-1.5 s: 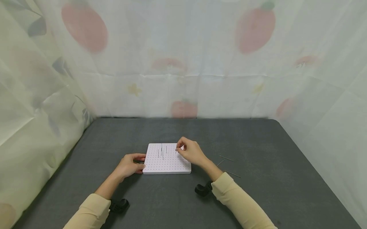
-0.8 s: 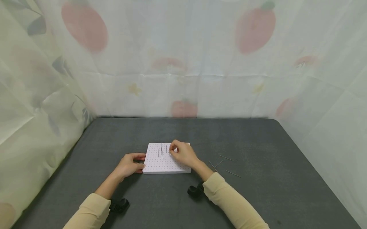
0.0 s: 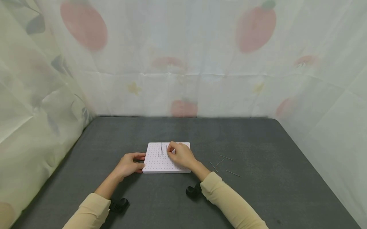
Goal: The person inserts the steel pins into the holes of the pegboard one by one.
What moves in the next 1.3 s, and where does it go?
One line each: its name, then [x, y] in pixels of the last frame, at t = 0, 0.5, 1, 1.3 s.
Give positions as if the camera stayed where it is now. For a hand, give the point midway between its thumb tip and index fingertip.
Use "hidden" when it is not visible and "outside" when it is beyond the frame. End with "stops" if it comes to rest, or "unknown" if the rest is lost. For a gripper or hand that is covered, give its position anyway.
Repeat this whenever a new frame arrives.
right hand: [165, 153] [165, 153] [171, 150] [175, 152]

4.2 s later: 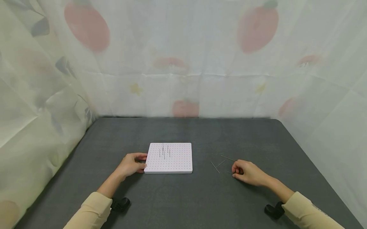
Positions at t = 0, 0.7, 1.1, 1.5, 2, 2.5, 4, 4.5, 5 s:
thin steel pin: [231, 173] [231, 174] [232, 174] [229, 170] [219, 164] [210, 158] [180, 150] [174, 149] [171, 148]

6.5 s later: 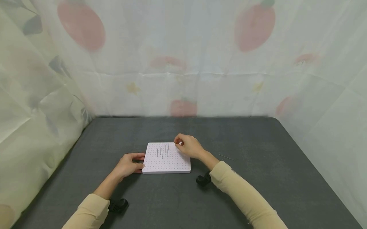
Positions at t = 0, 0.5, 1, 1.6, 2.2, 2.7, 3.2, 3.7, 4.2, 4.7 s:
thin steel pin: [226, 156] hidden hidden hidden [224, 156] [224, 156] [224, 158] [225, 157] [222, 152] [213, 147]
right hand: [171, 145] [185, 145] [201, 146] [218, 152] [223, 157] [222, 158] [223, 158] [223, 157] [219, 151] [209, 147]

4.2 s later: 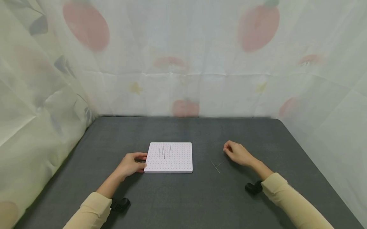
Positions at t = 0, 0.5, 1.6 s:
thin steel pin: [224, 152] [215, 148] [189, 148]
right hand: [221, 151] [211, 147] [186, 145]

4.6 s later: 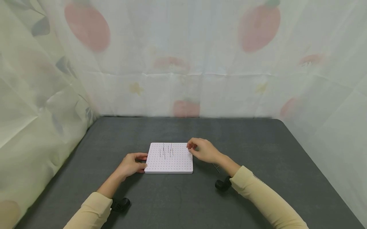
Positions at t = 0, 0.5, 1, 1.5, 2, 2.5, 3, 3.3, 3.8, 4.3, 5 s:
thin steel pin: [221, 164] [221, 164] [221, 164] [221, 164] [221, 164] [220, 164] [220, 165] [219, 165] [218, 159] [212, 154] [197, 153]
right hand: [184, 150] [201, 151] [209, 158] [215, 163] [218, 164] [218, 165] [219, 166] [218, 165] [216, 159] [208, 154] [194, 150]

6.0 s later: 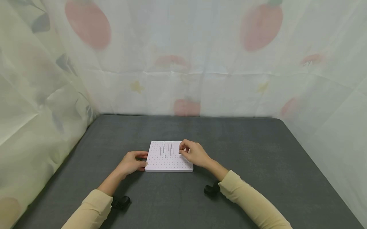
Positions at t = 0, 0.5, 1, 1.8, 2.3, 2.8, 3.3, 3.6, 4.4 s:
thin steel pin: [179, 155] [175, 155] [171, 155] stops
right hand: [176, 152] [172, 152] [168, 153] [167, 155] [170, 153] [184, 149] [198, 149] [203, 154] [211, 166]

